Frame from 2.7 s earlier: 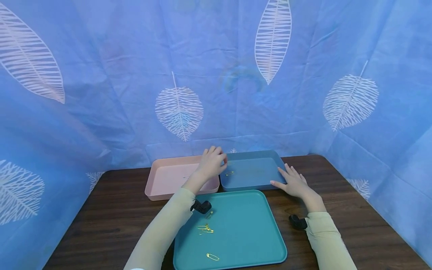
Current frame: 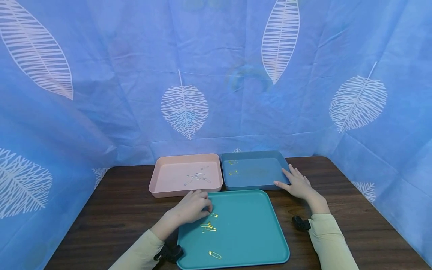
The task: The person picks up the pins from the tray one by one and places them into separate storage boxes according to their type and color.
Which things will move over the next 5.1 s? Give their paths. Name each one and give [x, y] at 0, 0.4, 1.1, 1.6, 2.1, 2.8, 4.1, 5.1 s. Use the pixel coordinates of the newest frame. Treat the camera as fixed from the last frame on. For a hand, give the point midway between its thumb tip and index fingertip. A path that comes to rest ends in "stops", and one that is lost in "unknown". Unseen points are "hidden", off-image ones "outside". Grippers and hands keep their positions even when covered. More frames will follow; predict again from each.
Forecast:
gold safety pin: [214, 215] [215, 214] [222, 207] [231, 197] [240, 187] [246, 175] hidden hidden
left hand: [214, 214] [215, 214] [221, 209] [232, 198] [240, 188] [245, 177] [244, 163] [241, 162]

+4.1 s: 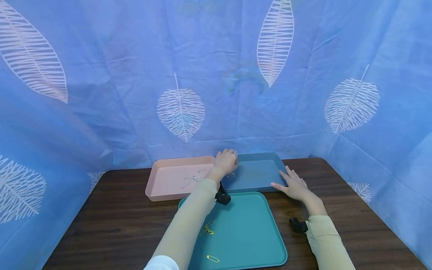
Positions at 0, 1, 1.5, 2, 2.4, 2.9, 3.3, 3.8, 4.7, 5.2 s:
left hand: [241, 165] [238, 164] [237, 167] [232, 179] [224, 191] [212, 205] [207, 217] [204, 228] [203, 230] [206, 226]

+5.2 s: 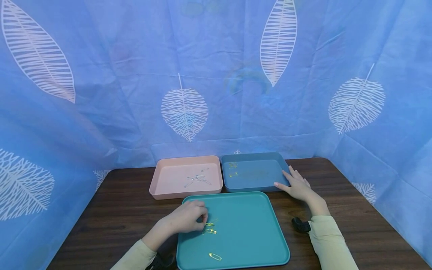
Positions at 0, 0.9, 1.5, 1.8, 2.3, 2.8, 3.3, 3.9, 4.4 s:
gold safety pin: [209, 224] [222, 207] [230, 193] [235, 186] [241, 177] [242, 170] [244, 166] hidden hidden
left hand: [209, 225] [222, 207] [230, 193] [235, 187] [241, 178] [243, 171] [246, 167] stops

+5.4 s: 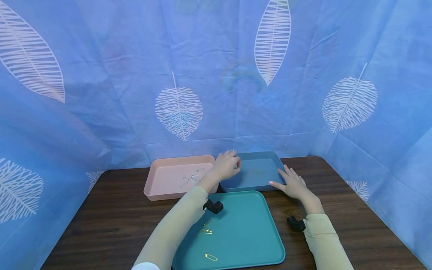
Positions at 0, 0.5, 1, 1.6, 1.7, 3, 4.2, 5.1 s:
gold safety pin: [207, 223] [207, 223] [207, 223] [207, 223] [207, 223] [207, 222] [220, 209] [230, 188]
left hand: [244, 167] [236, 176] [223, 187] [215, 204] [214, 206] [210, 223] [221, 211] [230, 186]

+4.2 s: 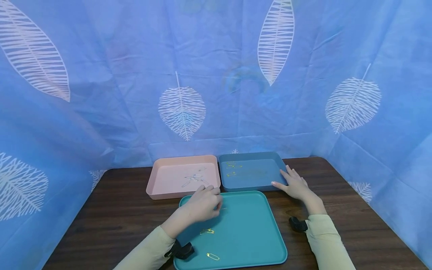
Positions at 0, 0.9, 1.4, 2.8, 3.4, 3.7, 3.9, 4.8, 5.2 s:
gold safety pin: [222, 208] [233, 188] hidden hidden hidden hidden hidden hidden [245, 172]
left hand: [223, 210] [232, 186] [240, 177] [251, 170] [250, 168] [251, 165] [251, 164] [249, 171] [244, 176]

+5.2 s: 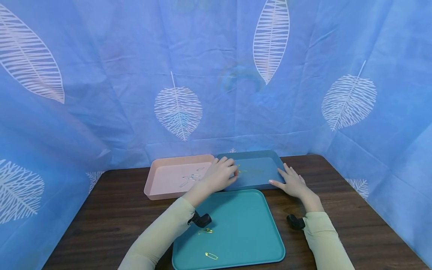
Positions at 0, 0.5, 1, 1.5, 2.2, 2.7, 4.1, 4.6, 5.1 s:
gold safety pin: [204, 230] [204, 230] [204, 230] [204, 230] [204, 230] [205, 229] [214, 216] [221, 204] [229, 193]
left hand: [241, 175] [229, 187] [218, 199] [209, 210] [205, 231] [205, 233] [213, 218] [220, 207] [228, 196]

